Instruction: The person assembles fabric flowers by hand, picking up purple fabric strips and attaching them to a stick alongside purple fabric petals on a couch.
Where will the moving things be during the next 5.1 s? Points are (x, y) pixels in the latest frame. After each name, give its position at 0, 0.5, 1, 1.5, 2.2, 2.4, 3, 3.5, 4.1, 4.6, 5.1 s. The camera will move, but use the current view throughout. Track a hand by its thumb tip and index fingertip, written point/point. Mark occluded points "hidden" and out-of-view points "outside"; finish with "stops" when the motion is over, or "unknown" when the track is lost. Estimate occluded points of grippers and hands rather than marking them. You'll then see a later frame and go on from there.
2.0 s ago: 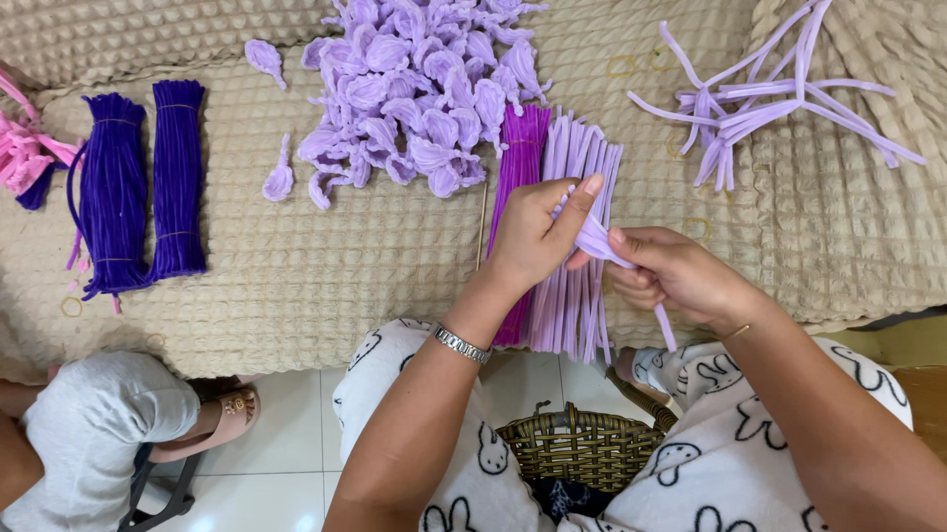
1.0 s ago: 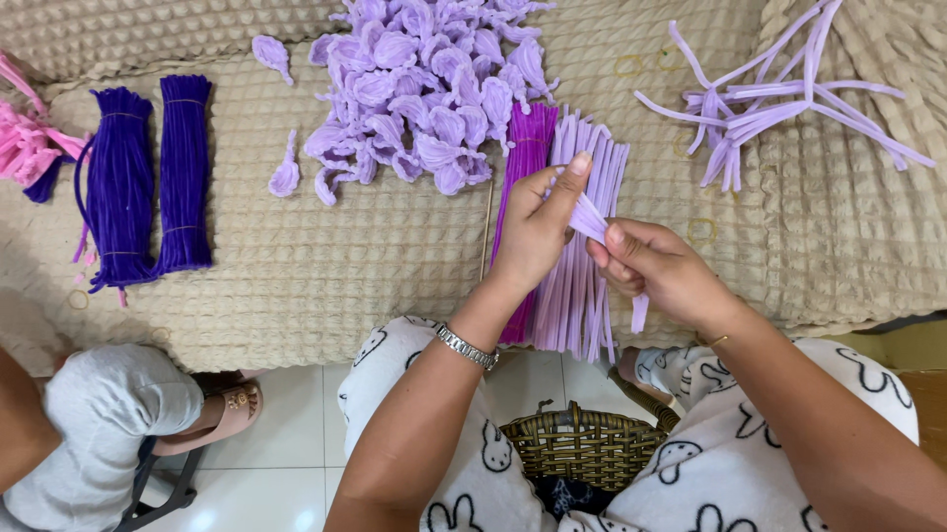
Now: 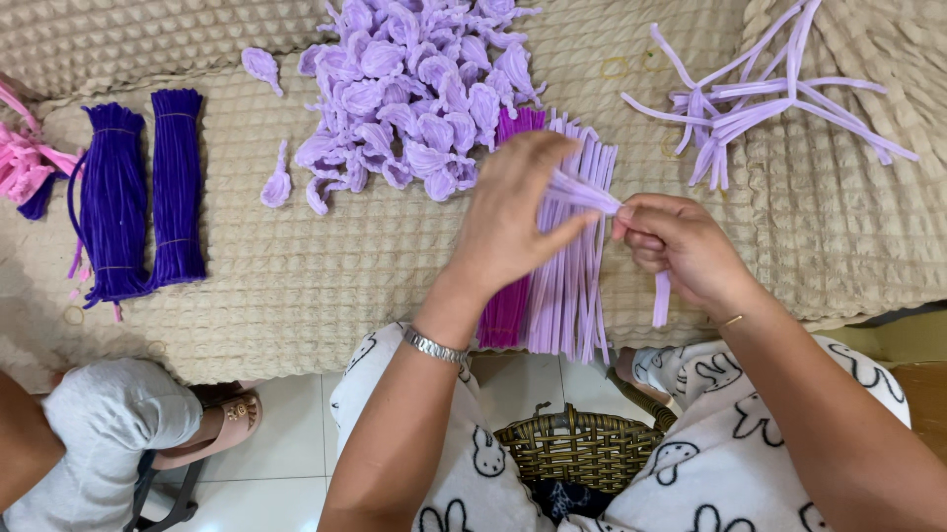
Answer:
lavender pipe cleaner bunch: (618, 210) (619, 221) (617, 241) (608, 222) (606, 217) (606, 224) (606, 213) (643, 230) (815, 73) stops
lavender pipe cleaner bunch: hidden hidden hidden hidden hidden hidden hidden hidden hidden (602, 229) (558, 233)
left hand: (600, 217)/(583, 145) (600, 224)/(596, 215) (606, 251)/(610, 269) (602, 234)/(596, 223) (596, 236)/(594, 223) (603, 238)/(599, 228) (600, 232)/(592, 222) (632, 244)/(659, 267) (575, 180)/(570, 177) (581, 185)/(574, 180) (542, 152)/(567, 151)
right hand: (626, 213)/(618, 230) (630, 225)/(611, 234) (634, 235)/(619, 234) (619, 223)/(608, 222) (615, 217)/(617, 213) (611, 221)/(618, 214) (601, 220)/(610, 200) (638, 225)/(636, 226) (645, 186)/(638, 183) (598, 203)/(603, 197) (560, 241)/(548, 252)

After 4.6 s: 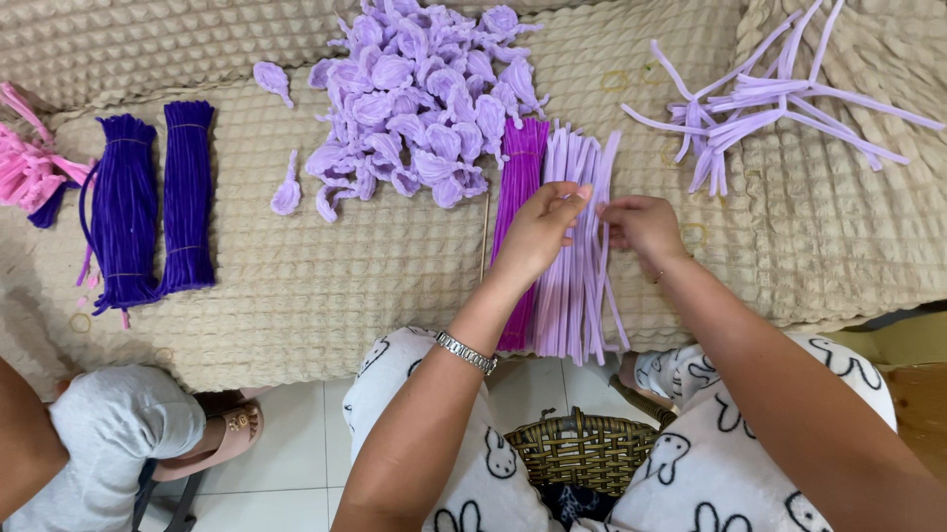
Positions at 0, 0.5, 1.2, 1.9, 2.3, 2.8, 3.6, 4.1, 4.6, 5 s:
lavender pipe cleaner bunch: (604, 236) (564, 239) (568, 265) (574, 250) (570, 254) (573, 259) (571, 283) stops
left hand: (586, 192)/(577, 188) (548, 161)/(572, 160) (599, 249)/(600, 256) (595, 228)/(602, 239) (583, 243)/(592, 247) (595, 241)/(601, 243) (582, 261)/(600, 257) (576, 256)/(588, 259) (578, 258)/(599, 252) (576, 257)/(600, 254)
right hand: (600, 211)/(604, 205) (566, 247)/(554, 257) (598, 224)/(591, 205) (611, 204)/(618, 171) (609, 207)/(613, 185) (602, 219)/(609, 190) (588, 236)/(588, 218) (579, 244)/(580, 228) (578, 237)/(584, 215) (578, 242)/(584, 224)

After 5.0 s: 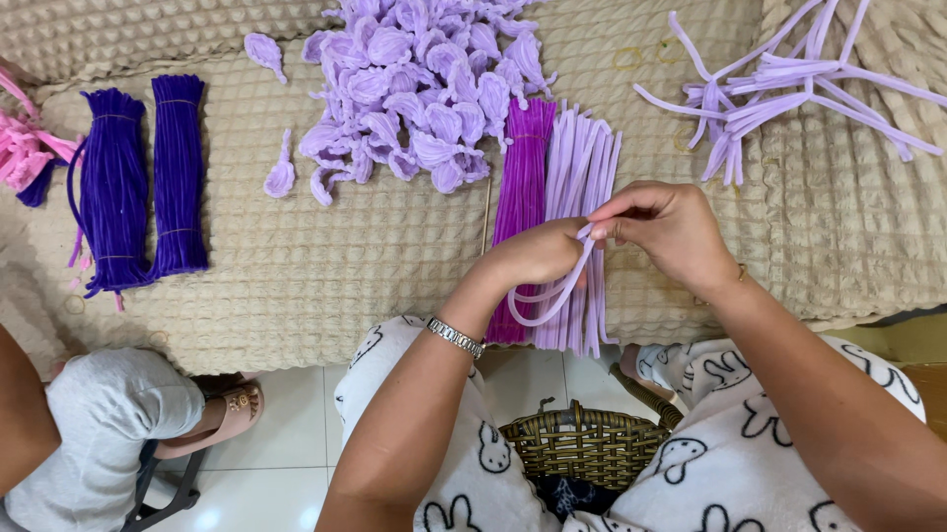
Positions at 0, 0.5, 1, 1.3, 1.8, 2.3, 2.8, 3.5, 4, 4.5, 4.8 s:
lavender pipe cleaner bunch: (568, 281) (612, 192) (680, 178) (681, 156) (620, 175) (643, 166) (639, 156) (690, 242) (685, 264) (661, 223) (650, 211)
left hand: (581, 249)/(606, 246) (588, 201)/(584, 210) (628, 276)/(635, 256) (619, 200)/(633, 198) (556, 197)/(553, 192) (597, 186)/(593, 185) (599, 195)/(572, 189) (693, 309)/(749, 319) (730, 351)/(767, 260) (668, 252)/(668, 236) (658, 237)/(664, 213)
right hand: (584, 234)/(590, 215) (674, 146)/(681, 147) (734, 115)/(741, 119) (758, 102)/(768, 110) (689, 145)/(695, 141) (726, 126)/(735, 126) (711, 126)/(718, 126) (669, 165)/(670, 166) (651, 183)/(653, 178) (657, 188)/(663, 180) (661, 179)/(669, 172)

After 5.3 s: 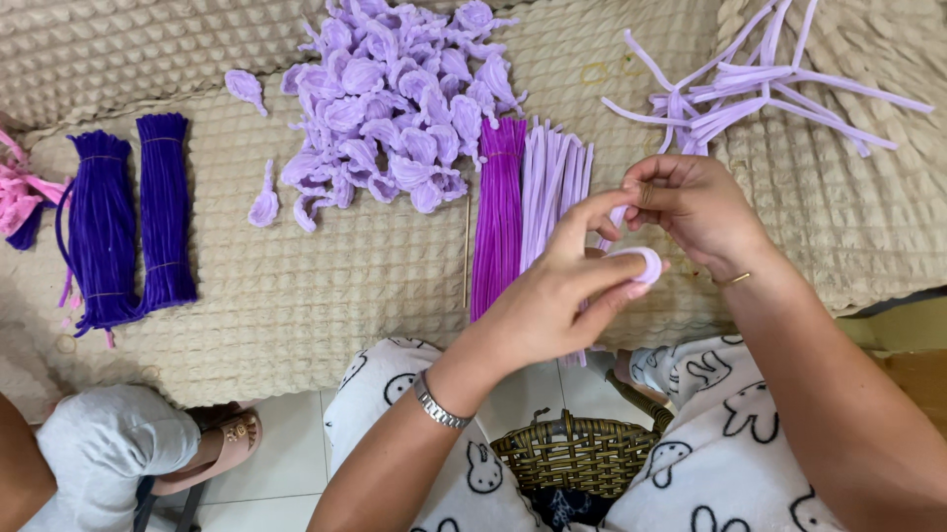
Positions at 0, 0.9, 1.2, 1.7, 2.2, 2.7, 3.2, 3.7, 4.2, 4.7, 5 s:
lavender pipe cleaner bunch: (633, 254) (606, 218) (599, 214) (589, 228) (589, 247) (583, 252) (580, 224) (586, 212) (577, 220) (588, 232) (586, 230)
left hand: (637, 290)/(651, 277) (600, 231)/(615, 228) (597, 227)/(606, 235) (589, 234)/(589, 249) (595, 239)/(602, 255) (593, 246)/(595, 264) (588, 238)/(592, 235) (592, 220)/(593, 205) (572, 205)/(576, 206) (586, 218)/(595, 224) (584, 220)/(589, 223)
right hand: (628, 196)/(627, 184) (604, 201)/(600, 201) (596, 220)/(597, 199) (584, 224)/(585, 207) (607, 232)/(611, 213) (599, 236)/(592, 218) (588, 224)/(587, 208) (599, 202)/(599, 193) (595, 202)/(598, 188) (599, 205)/(601, 191) (604, 199)/(608, 184)

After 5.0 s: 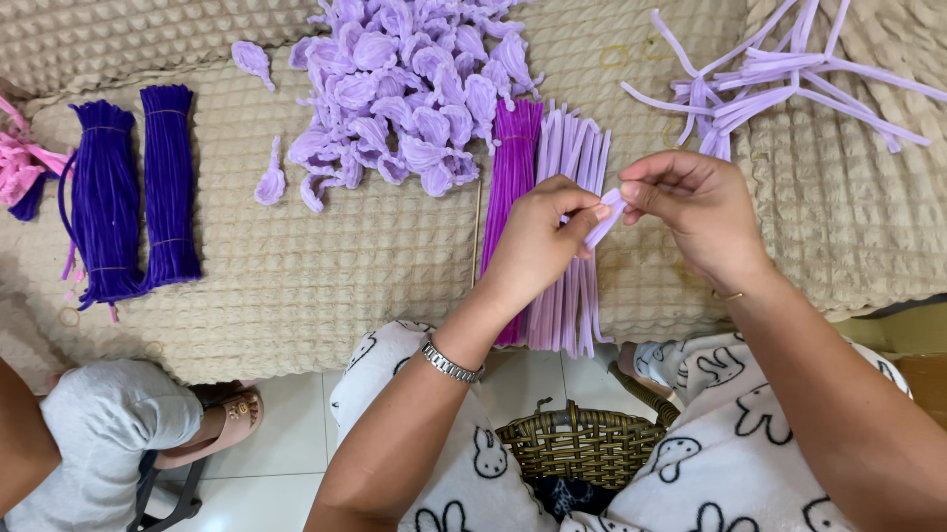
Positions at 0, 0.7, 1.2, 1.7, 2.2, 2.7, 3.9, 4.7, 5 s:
lavender pipe cleaner bunch: (604, 219) (607, 264) (624, 217) (549, 183) (564, 176) (588, 153) (592, 193) (596, 205) (599, 190)
left hand: (602, 209)/(607, 212) (626, 244)/(633, 242) (615, 222)/(619, 183) (523, 151)/(505, 122) (540, 142)/(500, 93) (576, 158)/(584, 150) (601, 177)/(602, 192) (607, 188)/(607, 189) (614, 195)/(612, 193)
right hand: (624, 188)/(628, 172) (627, 220)/(617, 213) (657, 172)/(655, 179) (564, 216)/(569, 220) (591, 197)/(591, 221) (610, 185)/(600, 209) (586, 193)/(581, 199) (600, 218)/(599, 199) (591, 215)/(603, 199)

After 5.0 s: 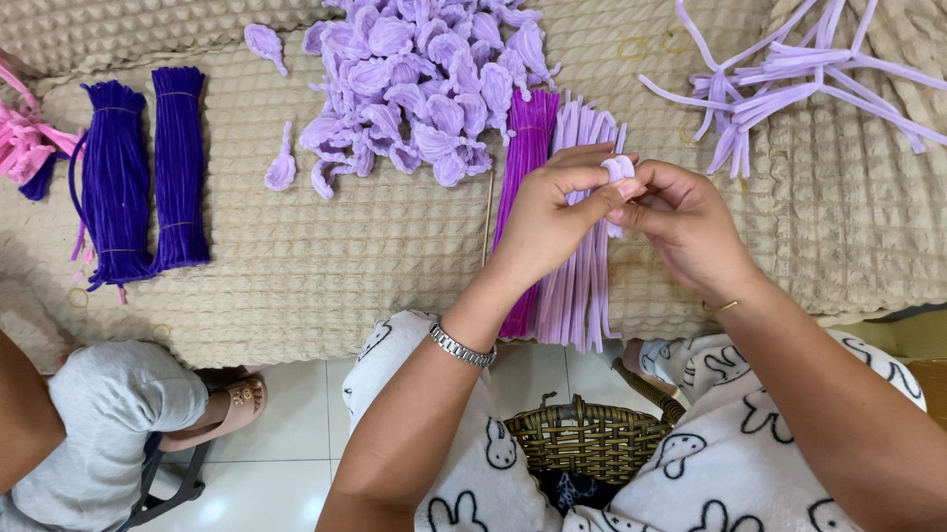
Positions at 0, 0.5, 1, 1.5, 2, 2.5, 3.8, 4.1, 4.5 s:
lavender pipe cleaner bunch: (616, 185) (592, 185) (598, 196) (602, 180) (606, 183) (567, 132) (612, 204) (645, 250) (646, 253)
single lavender pipe cleaner: hidden hidden hidden hidden hidden hidden (628, 190) (593, 279) (590, 279)
left hand: (631, 190)/(629, 187) (610, 161)/(611, 160) (617, 168)/(616, 167) (620, 157)/(626, 163) (614, 179)/(633, 173) (564, 128)/(589, 144) (623, 212)/(610, 213) (649, 233)/(632, 267) (651, 230)/(633, 267)
right hand: (606, 210)/(618, 193) (605, 221)/(604, 192) (599, 208)/(580, 208) (593, 209)/(576, 237) (590, 218)/(606, 246) (571, 221)/(573, 224) (697, 126)/(661, 133) (738, 103)/(689, 101) (702, 136)/(680, 147)

